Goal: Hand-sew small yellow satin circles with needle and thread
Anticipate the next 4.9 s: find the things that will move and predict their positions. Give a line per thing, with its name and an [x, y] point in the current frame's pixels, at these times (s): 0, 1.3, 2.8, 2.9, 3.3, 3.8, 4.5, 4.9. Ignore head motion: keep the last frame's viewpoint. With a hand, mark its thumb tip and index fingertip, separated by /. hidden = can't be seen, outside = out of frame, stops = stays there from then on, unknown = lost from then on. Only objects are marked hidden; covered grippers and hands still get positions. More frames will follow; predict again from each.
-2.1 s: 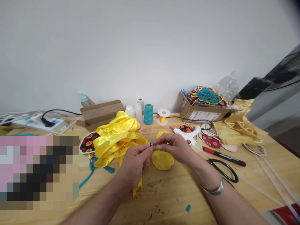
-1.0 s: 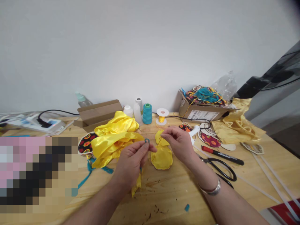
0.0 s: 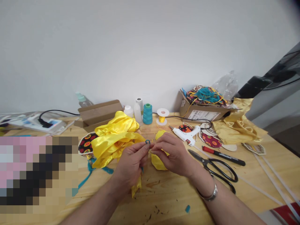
black scissors: [214, 166] [214, 166] [214, 166] [212, 166] [209, 167] [192, 193] [179, 175] [179, 174]
teal fabric cord with looped end: [148, 142] [151, 151] [150, 149] [149, 149] [148, 149] [148, 149] [154, 155] [154, 155]
thin yellow cord: [151, 148] [154, 155] [148, 161] hidden hidden hidden [151, 168] [150, 169]
left hand: [152, 144]/[153, 149] [153, 154]/[156, 162] [150, 150]/[154, 152] [150, 150]/[154, 151] [150, 150]/[153, 152] [151, 150]/[154, 153] [155, 157]/[161, 156] [154, 157]/[161, 156]
right hand: [156, 149]/[154, 153] [155, 155]/[154, 155] [172, 143]/[171, 140] [190, 150]/[189, 151] [215, 172]/[212, 165] [179, 196]/[180, 189] [168, 174]/[172, 184] [169, 173]/[178, 185]

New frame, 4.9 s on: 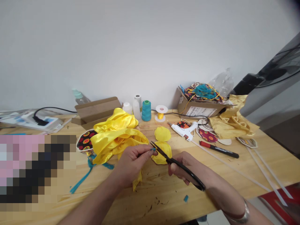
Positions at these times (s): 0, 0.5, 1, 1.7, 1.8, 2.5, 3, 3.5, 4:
black scissors: [179, 165] [181, 165] [207, 160] [209, 156] stops
teal fabric cord with looped end: [153, 149] [152, 148] [147, 144] [147, 143] [148, 143] [149, 144] [152, 148] [151, 146] [150, 145]
thin yellow cord: [150, 163] [148, 164] [145, 163] [148, 154] [149, 154] [153, 144] stops
left hand: [154, 151]/[160, 151] [153, 151]/[158, 151] [150, 144]/[153, 148] [149, 144]/[152, 148] [149, 145]/[153, 149] [151, 146]/[155, 149] [154, 149]/[158, 149] [153, 148]/[158, 146] [151, 147]/[155, 150]
right hand: [168, 166]/[177, 177] [172, 170]/[182, 173] [211, 162]/[214, 166] [153, 138]/[149, 141] [152, 140]/[148, 141] [154, 140]/[155, 146] [154, 142]/[155, 146] [155, 140]/[157, 146] [155, 139]/[157, 144]

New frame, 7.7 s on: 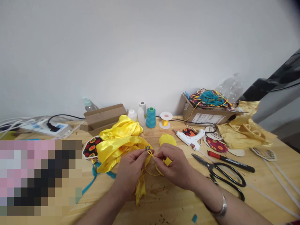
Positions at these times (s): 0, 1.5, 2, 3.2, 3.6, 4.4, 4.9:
teal fabric cord with looped end: [148, 149] [152, 151] [154, 151] hidden hidden hidden hidden
thin yellow cord: [150, 154] [154, 154] [154, 153] stops
left hand: [152, 151]/[155, 150] [151, 155]/[156, 150] [153, 153]/[156, 149] [155, 154]/[158, 150] [156, 153]/[160, 151] [156, 155]/[161, 154] [156, 154]/[159, 153]
right hand: [157, 158]/[158, 164] [158, 154]/[160, 159] [158, 154]/[159, 159] [159, 149]/[159, 153] [158, 149]/[156, 150] [158, 154]/[157, 154] [158, 151]/[157, 153]

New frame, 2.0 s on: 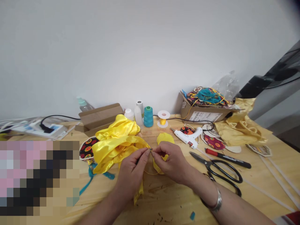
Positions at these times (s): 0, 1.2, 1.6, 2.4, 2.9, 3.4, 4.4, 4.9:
left hand: [150, 152]/[153, 149] [152, 154]/[155, 149] [153, 153]/[157, 150] [153, 154]/[158, 153] [153, 153]/[156, 153] [152, 154]/[155, 152] [153, 155]/[157, 153] [151, 153]/[154, 151]
right hand: [155, 153]/[156, 158] [156, 148]/[156, 153] [155, 148]/[153, 149] [155, 153]/[154, 153] [155, 151]/[154, 153] [156, 153]/[154, 156] [156, 150]/[153, 154] [157, 149]/[155, 152]

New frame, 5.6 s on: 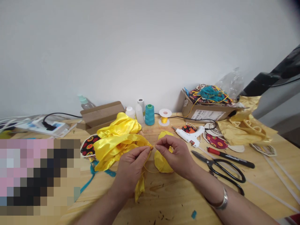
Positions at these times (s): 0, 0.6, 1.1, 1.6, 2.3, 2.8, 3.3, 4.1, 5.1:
left hand: [151, 149]/[154, 148] [151, 150]/[154, 148] [151, 150]/[154, 148] [152, 153]/[156, 149] [152, 153]/[156, 150] [153, 153]/[157, 150] [151, 153]/[155, 150] [153, 151]/[156, 151] [155, 154]/[159, 155]

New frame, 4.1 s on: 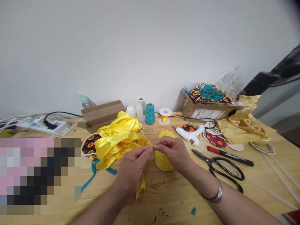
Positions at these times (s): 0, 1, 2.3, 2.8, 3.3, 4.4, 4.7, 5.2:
teal fabric cord with looped end: hidden [155, 150] hidden [143, 174] [132, 169] hidden hidden hidden
thin yellow cord: [153, 148] [157, 146] [156, 147] [152, 147] [145, 170] [161, 131] [157, 141] [164, 129]
left hand: [153, 149]/[156, 149] [155, 152]/[160, 153] [156, 150]/[158, 154] [150, 147]/[152, 153] [130, 138]/[133, 140] [156, 165]/[158, 176] stops
right hand: [153, 147]/[154, 148] [160, 141]/[161, 145] [158, 144]/[160, 148] [159, 140]/[158, 142] [158, 173]/[156, 173] [164, 90]/[162, 90] [156, 115]/[157, 119] [157, 113]/[164, 107]

